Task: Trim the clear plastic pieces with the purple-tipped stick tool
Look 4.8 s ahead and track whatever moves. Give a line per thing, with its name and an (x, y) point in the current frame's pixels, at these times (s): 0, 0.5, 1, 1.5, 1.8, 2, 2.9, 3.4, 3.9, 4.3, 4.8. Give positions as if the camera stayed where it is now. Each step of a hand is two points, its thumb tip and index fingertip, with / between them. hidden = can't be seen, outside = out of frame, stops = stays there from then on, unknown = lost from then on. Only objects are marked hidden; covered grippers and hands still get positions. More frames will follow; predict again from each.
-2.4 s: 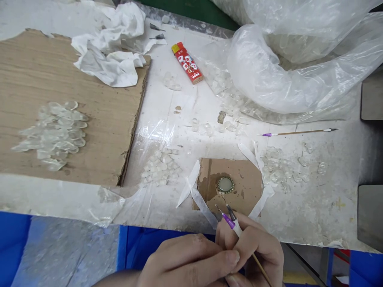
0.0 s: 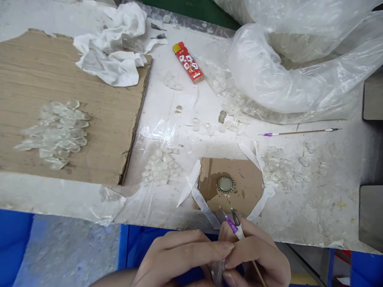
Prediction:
purple-tipped stick tool with two needles: (245, 246) (247, 245) (296, 250) (351, 255) (301, 242) (284, 232) (281, 229) (293, 242) (289, 238) (291, 241) (298, 256)
clear plastic piece: (222, 128) (222, 128) (222, 128) hidden hidden hidden hidden (233, 219) (225, 215) (216, 216) (223, 230)

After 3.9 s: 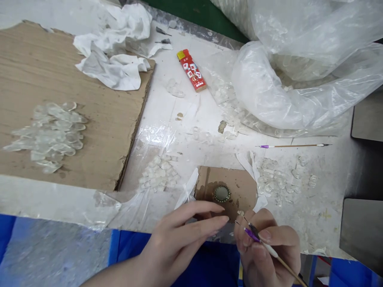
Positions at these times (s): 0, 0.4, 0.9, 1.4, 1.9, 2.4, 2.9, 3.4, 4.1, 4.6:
purple-tipped stick tool with two needles: (277, 257) (278, 260) (284, 277) (268, 273) (290, 260) (262, 241) (260, 238) (277, 251) (262, 264) (256, 260)
clear plastic piece: (219, 229) (211, 230) (217, 246) (222, 242) (215, 235) (204, 224) (204, 227) (213, 238) stops
left hand: (207, 222)/(231, 220) (217, 241)/(228, 217) (222, 282)/(223, 231) (227, 250)/(237, 233) (222, 240)/(227, 224) (207, 228)/(215, 219) (209, 235)/(209, 221) (235, 256)/(230, 231) (227, 260)/(223, 236) (230, 262)/(225, 238)
right hand: (259, 240)/(254, 242) (265, 248)/(253, 245) (274, 278)/(253, 269) (277, 284)/(265, 275) (275, 249)/(260, 244) (239, 210)/(232, 211) (236, 209)/(230, 210) (270, 246)/(255, 249) (252, 261)/(241, 255) (247, 258)/(237, 251)

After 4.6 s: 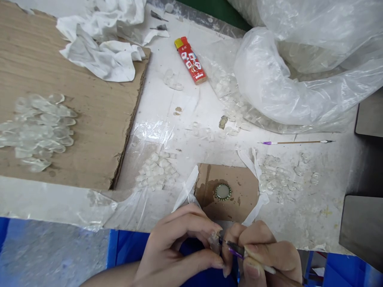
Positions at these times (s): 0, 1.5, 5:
purple-tipped stick tool with two needles: (263, 265) (246, 241) (248, 250)
clear plastic piece: (215, 242) (222, 259) (225, 272)
left hand: (233, 266)/(228, 240) (229, 284)/(235, 251) (217, 286)/(238, 264)
right hand: (252, 262)/(243, 257) (224, 279)/(217, 269) outside

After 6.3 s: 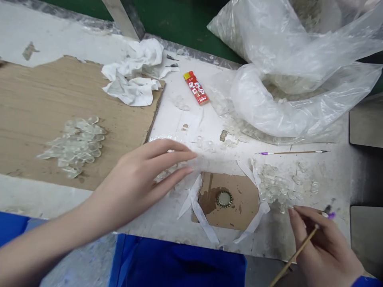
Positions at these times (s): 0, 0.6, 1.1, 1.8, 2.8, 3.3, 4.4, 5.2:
purple-tipped stick tool with two needles: (304, 245) (256, 251) (241, 244) (276, 237) (268, 250) (289, 249) (249, 246) (249, 244)
clear plastic piece: (210, 146) hidden hidden (211, 234) (217, 245) (217, 244) (220, 246) (220, 255)
left hand: (188, 168)/(199, 163) (188, 175)/(207, 172) (192, 231)/(197, 225) (224, 259)/(226, 227) (230, 266)/(228, 239) (228, 264)/(230, 233) (230, 267)/(237, 235) (231, 282)/(238, 245)
right hand: (285, 210)/(293, 215) (238, 218)/(236, 218) (230, 210)/(230, 241) (268, 244)/(250, 244) (259, 252)/(244, 250) (285, 250)/(270, 238) (224, 257)/(220, 260) (228, 268)/(229, 273)

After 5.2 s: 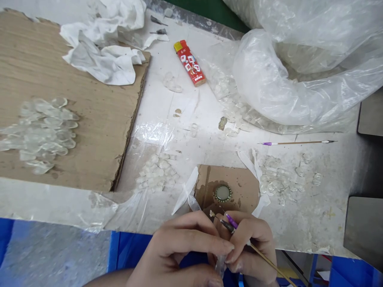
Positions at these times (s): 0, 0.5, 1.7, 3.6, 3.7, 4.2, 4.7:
purple-tipped stick tool with two needles: (254, 248) (253, 251) (251, 252) (303, 236) (319, 232) (267, 245) (251, 242)
clear plastic piece: (194, 129) (194, 129) (194, 129) (194, 129) (194, 129) (191, 219) (191, 229)
right hand: (230, 279)/(230, 278) (225, 284)/(231, 273) (225, 285)/(231, 276) (267, 219)/(271, 220) (284, 203)/(290, 207) (262, 235)/(237, 211) (233, 206)/(230, 215)

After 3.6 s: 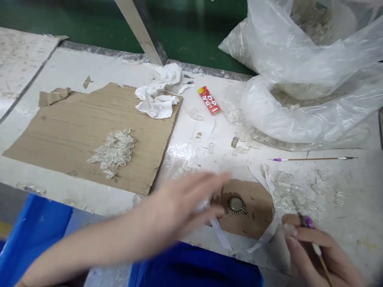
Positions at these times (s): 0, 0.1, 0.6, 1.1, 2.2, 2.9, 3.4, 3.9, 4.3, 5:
purple-tipped stick tool with two needles: (319, 254) (338, 251) (278, 254) (264, 254) (287, 263) hidden hidden (266, 247) (265, 261) (262, 253)
clear plastic piece: (211, 147) (211, 147) (211, 212) (209, 225) (224, 234) (225, 243) (225, 246) (223, 245) (226, 253) (228, 253)
left hand: (220, 201)/(240, 171) (210, 159)/(215, 144) (199, 208)/(217, 210) (208, 228)/(209, 241) (236, 266)/(238, 228) (245, 283)/(240, 242) (255, 281)/(244, 238) (235, 286)/(234, 245) (266, 270)/(256, 233) outside/(244, 250)
right hand: (280, 233)/(284, 235) (297, 219)/(305, 224) (273, 245)/(248, 219) (246, 218)/(243, 225) (271, 259)/(261, 250) unknown

